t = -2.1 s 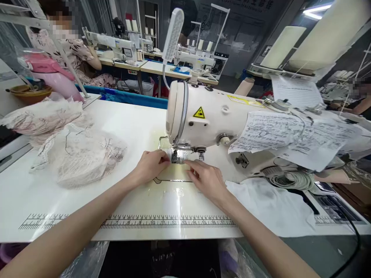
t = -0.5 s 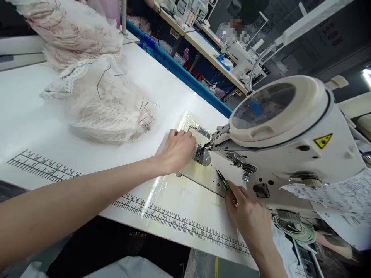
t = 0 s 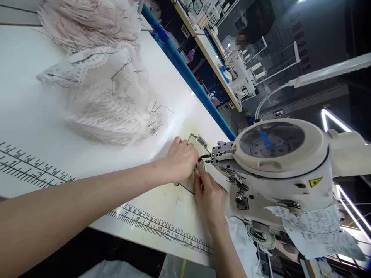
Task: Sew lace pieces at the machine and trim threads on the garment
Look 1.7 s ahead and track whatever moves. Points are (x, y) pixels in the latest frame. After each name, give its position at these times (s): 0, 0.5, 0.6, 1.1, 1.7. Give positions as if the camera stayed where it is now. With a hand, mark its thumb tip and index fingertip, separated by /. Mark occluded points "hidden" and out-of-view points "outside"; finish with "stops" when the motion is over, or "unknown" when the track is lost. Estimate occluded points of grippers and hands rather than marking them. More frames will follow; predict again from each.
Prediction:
green thread snips: (199, 174) (215, 195) (217, 194) (222, 192) (222, 192)
left hand: (184, 162)/(186, 168) (197, 152)/(198, 158) (199, 150)/(199, 157) stops
right hand: (201, 176)/(197, 166) (198, 169)/(192, 166) (200, 167)/(194, 166) (197, 175)/(191, 175) (192, 179)/(185, 181)

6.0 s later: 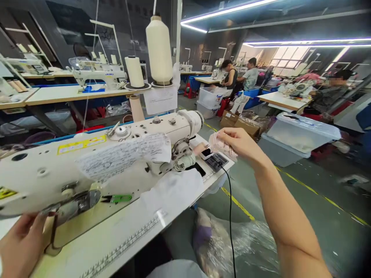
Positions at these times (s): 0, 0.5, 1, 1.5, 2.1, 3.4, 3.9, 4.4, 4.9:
pale pink lace piece: (221, 144) outside (77, 260) (69, 261) (70, 267) (54, 276) outside (69, 245) (73, 236)
right hand: (215, 135)/(215, 142) (72, 245)/(88, 245) (107, 217)/(102, 213) (93, 258)/(91, 260) (78, 270)/(81, 272) (69, 276)/outside (69, 266)/(57, 270) (86, 220)/(79, 223) (91, 213)/(79, 218)

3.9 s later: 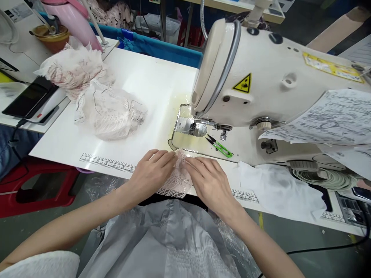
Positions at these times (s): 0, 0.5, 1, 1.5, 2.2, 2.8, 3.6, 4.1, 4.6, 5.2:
pale pink lace piece: (179, 177) (186, 154) (187, 149) (187, 146) (189, 145) (188, 146) (188, 145) (189, 139) (187, 132) (184, 126)
left hand: (173, 164)/(180, 157) (182, 142)/(191, 138) (185, 137)/(189, 135) (188, 135)/(192, 133) (188, 135)/(193, 132) (189, 138)/(196, 132) (189, 136)/(196, 130) (190, 135)/(194, 128) (186, 136)/(193, 133) (185, 137)/(190, 130)
right hand: (192, 172)/(182, 166) (201, 146)/(193, 143) (203, 143)/(193, 138) (201, 142)/(193, 138) (203, 143)/(193, 136) (205, 143)/(194, 137) (203, 142)/(193, 138) (205, 142)/(193, 137) (201, 143)/(191, 138) (197, 145)/(187, 138)

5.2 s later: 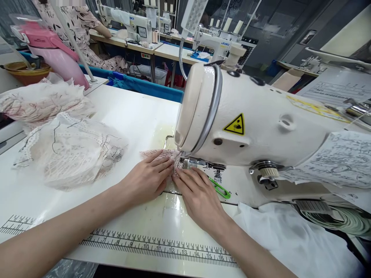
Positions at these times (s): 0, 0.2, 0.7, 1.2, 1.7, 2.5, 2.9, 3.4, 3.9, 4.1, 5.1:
green thread snips: (220, 189) (220, 189) (220, 189) (220, 189) hidden hidden hidden hidden (203, 178) (211, 183) (172, 174)
pale pink lace piece: (169, 161) (169, 160) (168, 160) (168, 158) (164, 157) (164, 156) (164, 156) (172, 154) hidden hidden (150, 175)
left hand: (170, 176)/(177, 166) (170, 177)/(177, 165) (174, 179)/(178, 165) (176, 178)/(179, 165) (175, 177)/(178, 165) (175, 179)/(178, 165) (174, 181)/(179, 166) (171, 162)/(169, 160) (151, 144)/(156, 148) (153, 154)/(156, 157) (152, 176)/(141, 182)
right hand: (185, 186)/(173, 176) (186, 185)/(174, 175) (188, 183)/(176, 172) (189, 180)/(180, 170) (186, 180)/(178, 171) (186, 180)/(177, 170) (187, 180)/(179, 170) (194, 178)/(187, 171) (206, 172)/(204, 169) (213, 179)/(212, 174) (197, 187)/(175, 169)

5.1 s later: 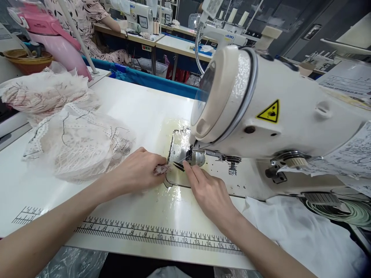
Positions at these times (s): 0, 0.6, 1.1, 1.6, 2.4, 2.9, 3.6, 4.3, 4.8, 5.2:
green thread snips: (183, 168) (225, 201) (234, 204) stops
pale pink lace piece: (162, 168) (171, 204) outside outside outside outside outside outside (131, 249) (134, 243)
left hand: (163, 169)/(153, 175) (181, 208)/(174, 211) outside outside outside outside outside outside (141, 189)/(120, 212) (142, 187)/(125, 208)
right hand: (208, 180)/(185, 163) (210, 204)/(207, 188) outside outside outside outside outside outside (243, 180)/(220, 178) (234, 178)/(226, 178)

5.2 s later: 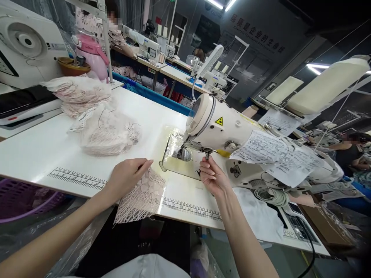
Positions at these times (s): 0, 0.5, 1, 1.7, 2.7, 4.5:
pale pink lace piece: (142, 196) (141, 195) (142, 209) (148, 223) (152, 223) (318, 234)
left hand: (151, 161)/(137, 174) (150, 159)/(134, 173) (144, 173)/(127, 193) (151, 188)/(132, 208) (149, 186)/(136, 210) (168, 189)/(161, 190)
right hand: (208, 155)/(204, 160) (198, 161)/(187, 162) (155, 207)/(161, 207) (167, 216)/(169, 214) (175, 205)/(174, 220) (303, 227)/(298, 223)

